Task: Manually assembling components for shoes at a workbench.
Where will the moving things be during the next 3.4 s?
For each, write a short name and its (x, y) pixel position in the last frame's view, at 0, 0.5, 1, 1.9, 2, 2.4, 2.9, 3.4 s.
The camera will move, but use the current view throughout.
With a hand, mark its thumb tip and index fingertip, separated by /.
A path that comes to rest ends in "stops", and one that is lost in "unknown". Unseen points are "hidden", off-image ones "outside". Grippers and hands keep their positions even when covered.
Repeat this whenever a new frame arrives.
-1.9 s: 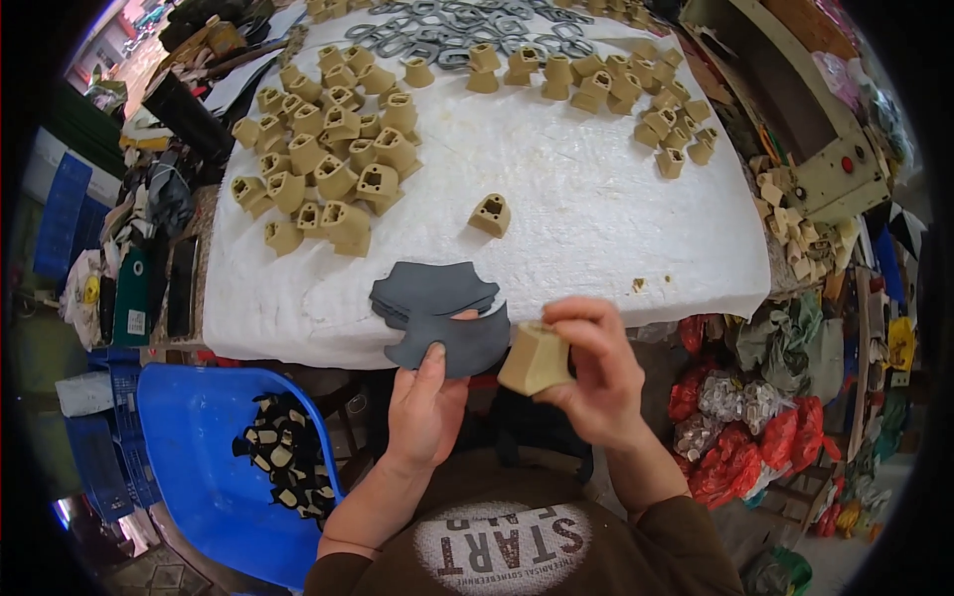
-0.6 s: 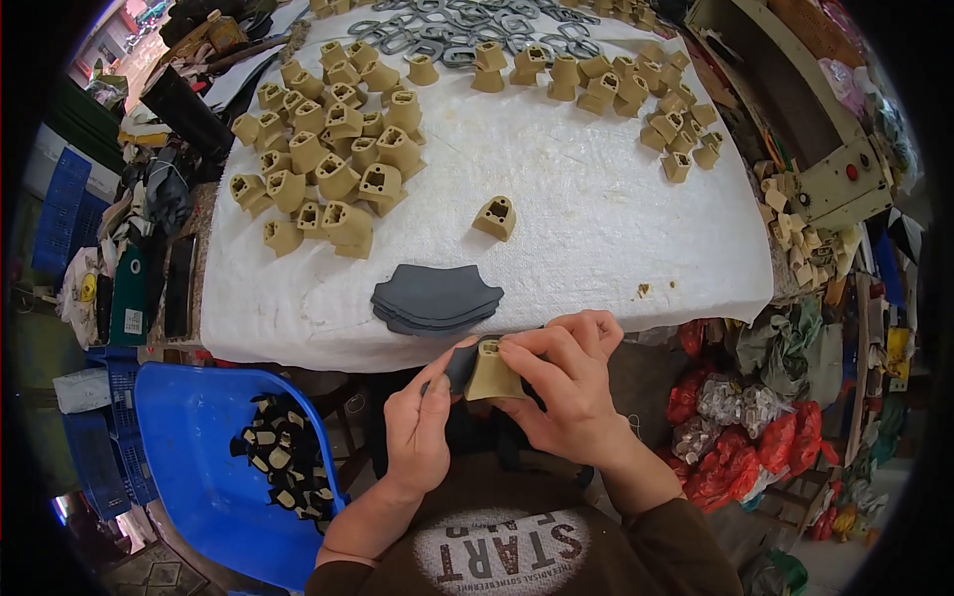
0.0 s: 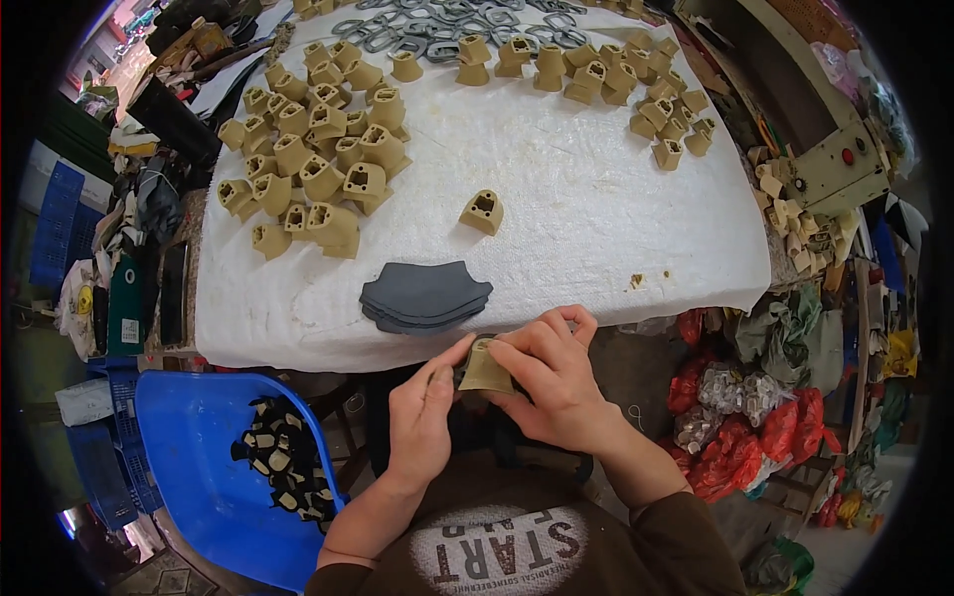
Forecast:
tan plastic shoe heel: (484, 370) (492, 371) (493, 386) (484, 376) (484, 375) (480, 395) (487, 404) (490, 381)
dark gray heel cover piece: (459, 372) (462, 377) (458, 381) (459, 391) (460, 393) (460, 397) (464, 391) (518, 387)
left hand: (443, 366)/(463, 339) (437, 374)/(469, 342) (443, 364)/(463, 367) (470, 386)/(470, 366) (465, 392)/(467, 363) (455, 390)/(493, 372) (471, 402)/(482, 367) (455, 405)/(455, 390)
right hand: (497, 391)/(492, 350) (502, 397)/(501, 356) (501, 413)/(498, 375) (499, 396)/(493, 373) (499, 397)/(493, 363) (493, 418)/(483, 379) (489, 424)/(482, 386) (487, 410)/(489, 366)

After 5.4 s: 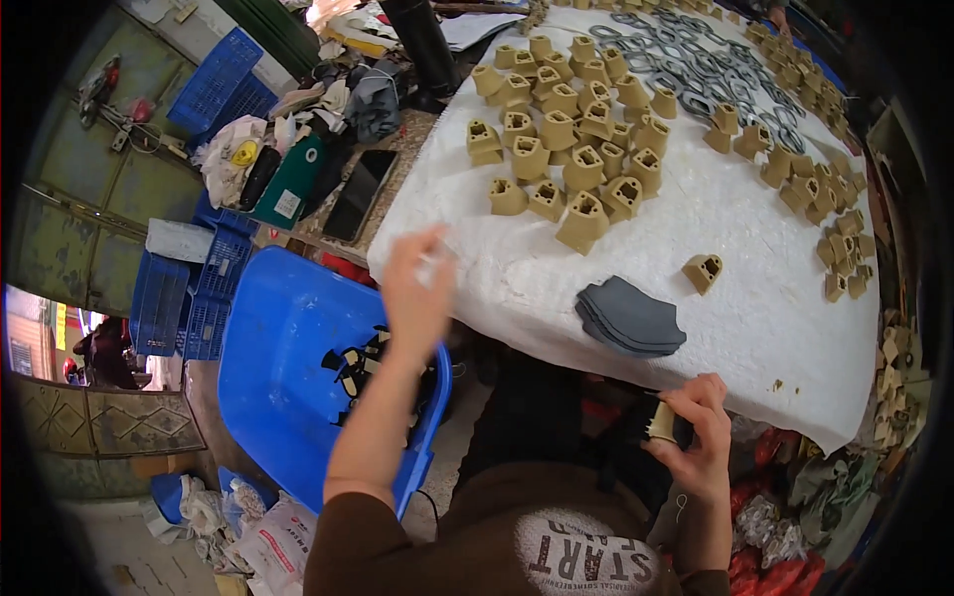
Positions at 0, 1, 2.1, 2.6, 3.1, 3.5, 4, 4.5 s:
tan plastic shoe heel: (663, 422) (665, 409) (672, 423) (612, 386) (633, 413) (630, 397) (649, 434) (647, 429)
dark gray heel cover piece: (681, 431) (681, 415) (688, 433) (637, 378) (653, 415) (644, 399) (661, 434) (633, 429)
left hand: (445, 263)/(438, 239) (421, 216)/(416, 192) (639, 433)/(656, 386) (620, 403)/(626, 378) (641, 432)/(644, 397) (648, 420)/(636, 377) (655, 448)/(648, 372) (652, 447)/(647, 377)
right hand: (635, 443)/(660, 400) (645, 434)/(672, 393) (654, 439)/(679, 409) (634, 481)/(681, 412) (662, 421)/(659, 418) (631, 441)/(651, 400) (659, 448)/(669, 381) (650, 432)/(659, 382)

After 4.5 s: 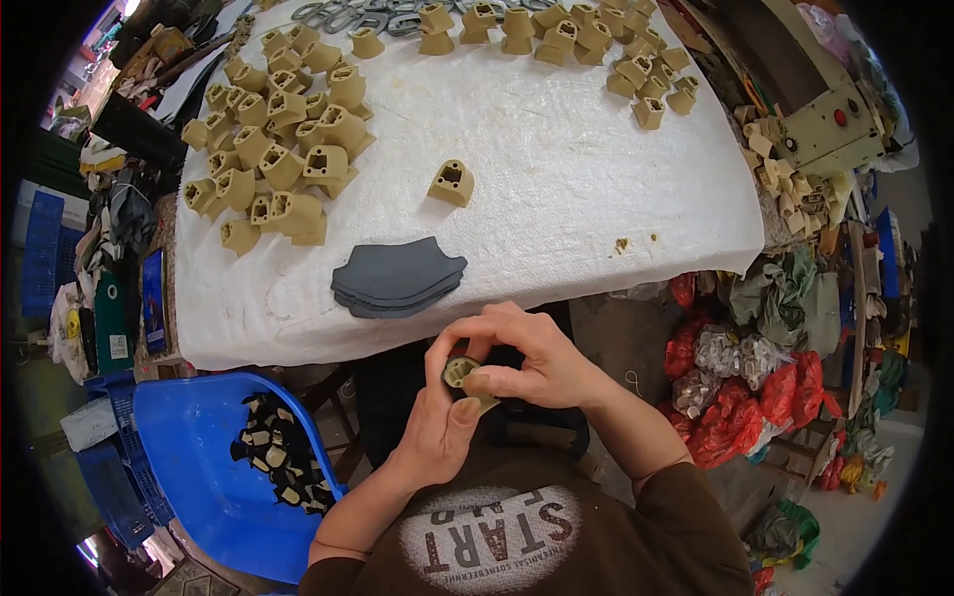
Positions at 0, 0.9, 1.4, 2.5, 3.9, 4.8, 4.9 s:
tan plastic shoe heel: (468, 380) (468, 376) (474, 372) (486, 401) (479, 330) (485, 393) (478, 383)
dark gray heel cover piece: (452, 387) (460, 395) (457, 389) (473, 395) (458, 330) (477, 415) (456, 371)
left hand: (467, 404)/(448, 323) (439, 344)/(490, 367) (454, 399)/(483, 337) (488, 424)/(495, 353) (457, 372)/(428, 308) (478, 389)/(485, 346) (474, 380)/(480, 341)
right hand: (478, 379)/(454, 326) (477, 375)/(473, 367) (480, 414)/(452, 348) (462, 369)/(474, 385) (496, 333)/(475, 290) (471, 362)/(465, 375) (466, 362)/(451, 351)

